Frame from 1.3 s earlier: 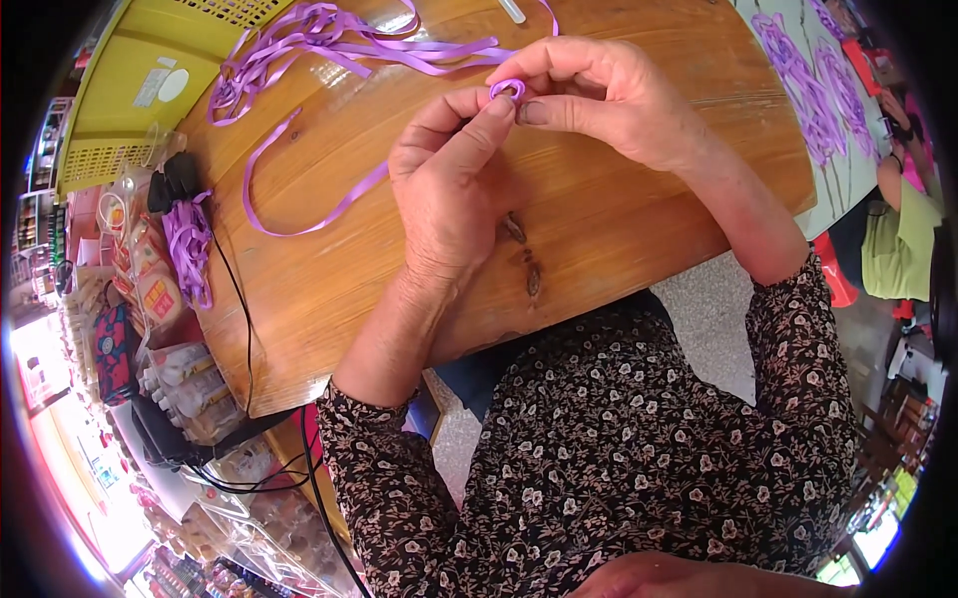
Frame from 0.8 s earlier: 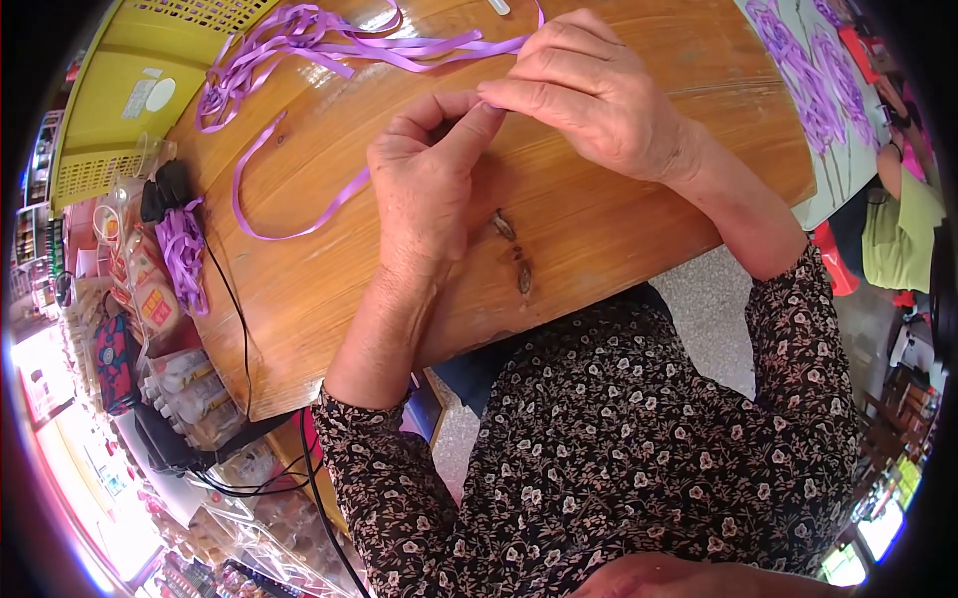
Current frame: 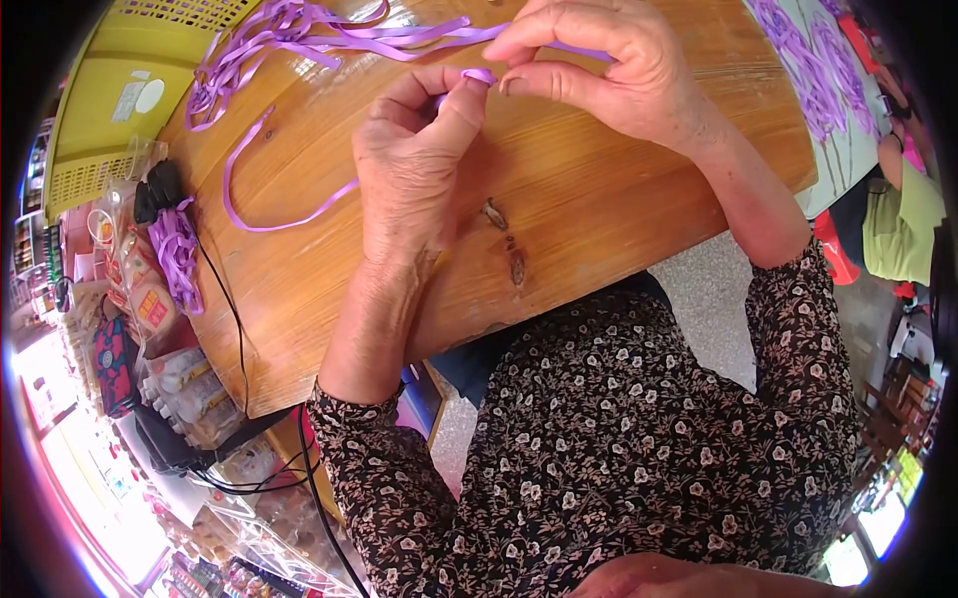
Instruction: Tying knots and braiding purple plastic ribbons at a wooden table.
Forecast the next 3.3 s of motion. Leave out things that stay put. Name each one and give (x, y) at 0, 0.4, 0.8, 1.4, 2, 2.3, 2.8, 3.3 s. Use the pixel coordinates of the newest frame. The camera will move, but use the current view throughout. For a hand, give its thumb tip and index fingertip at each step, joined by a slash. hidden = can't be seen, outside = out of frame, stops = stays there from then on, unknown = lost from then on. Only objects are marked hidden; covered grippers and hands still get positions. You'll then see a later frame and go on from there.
left hand: (478, 80)/(475, 80) (472, 79)/(470, 77) (467, 84)/(463, 74) (449, 70)/(463, 68) (457, 76)/(466, 67) (474, 87)/(470, 66) stops
right hand: (512, 66)/(506, 40) (508, 62)/(503, 57) (502, 48)/(479, 64) (497, 52)/(475, 56) (515, 65)/(502, 46) (519, 79)/(522, 67) (522, 48)/(509, 41) (530, 40)/(523, 25)

